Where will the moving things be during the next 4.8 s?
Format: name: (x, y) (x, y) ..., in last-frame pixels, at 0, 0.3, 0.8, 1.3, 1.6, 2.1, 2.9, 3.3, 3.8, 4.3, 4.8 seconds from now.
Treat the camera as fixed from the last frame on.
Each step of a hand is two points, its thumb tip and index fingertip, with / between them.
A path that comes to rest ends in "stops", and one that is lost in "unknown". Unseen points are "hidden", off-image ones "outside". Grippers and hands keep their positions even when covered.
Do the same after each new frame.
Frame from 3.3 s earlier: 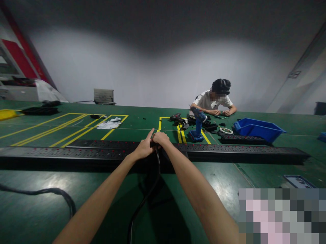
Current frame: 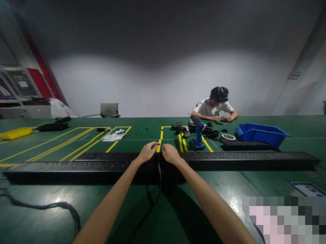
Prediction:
left hand: (159, 145)/(161, 145) (157, 154)/(158, 152) (156, 155)/(157, 155) (156, 155)/(157, 155) (156, 154)/(157, 153) (151, 152)/(156, 151) (154, 154)/(158, 153) (155, 154)/(158, 153) (156, 153)/(158, 152) (154, 153)/(157, 152) (157, 154)/(157, 152)
right hand: (163, 146)/(163, 150) (168, 151)/(167, 150) (163, 154)/(165, 153) (162, 153)/(165, 153) (166, 152)/(165, 152) (167, 153)/(165, 152) (166, 153)/(165, 152) (166, 154)/(161, 151) (162, 158)/(159, 153) stops

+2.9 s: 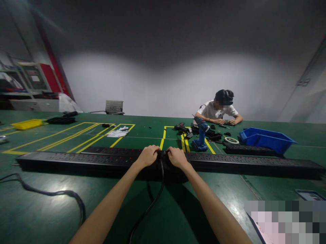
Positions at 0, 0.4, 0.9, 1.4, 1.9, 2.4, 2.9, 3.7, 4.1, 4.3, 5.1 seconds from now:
right hand: (170, 151)/(168, 150) (169, 153)/(165, 149) (165, 156)/(163, 151) (165, 156)/(161, 150) (165, 155)/(160, 152) (164, 155)/(160, 151) (164, 155)/(162, 148) (163, 151)/(161, 150) (163, 153)/(161, 150) (165, 156)/(160, 150) (162, 151)/(160, 150)

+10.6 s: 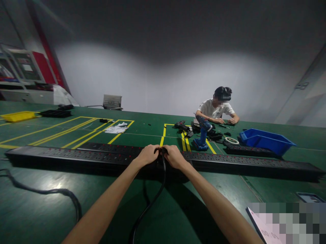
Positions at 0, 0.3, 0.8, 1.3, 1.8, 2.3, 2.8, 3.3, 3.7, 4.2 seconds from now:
black power plug with cord: (162, 152) (163, 153) (164, 150) (174, 142) (169, 145) (161, 170) (157, 177) (154, 182) stops
right hand: (165, 153)/(162, 149) (165, 153)/(162, 149) (165, 150)/(163, 146) (172, 141)/(172, 137) (167, 149)/(166, 142) (170, 169)/(156, 168) (164, 174)/(156, 171) (202, 144)/(203, 145) (203, 148)/(205, 152) (203, 140)/(198, 142)

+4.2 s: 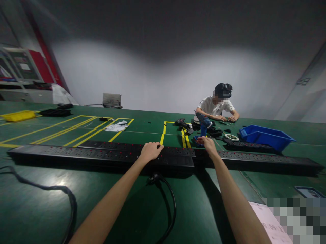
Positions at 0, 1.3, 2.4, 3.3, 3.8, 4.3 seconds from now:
black power plug with cord: (155, 178) (155, 178) (155, 177) (162, 149) (161, 146) (162, 147)
left hand: (164, 146)/(161, 147) (157, 145)/(157, 146) (159, 175)/(160, 168) (169, 152)/(172, 146) (167, 147)/(168, 141) (167, 148)/(168, 143)
right hand: (203, 137)/(198, 139) (203, 145)/(207, 149) stops

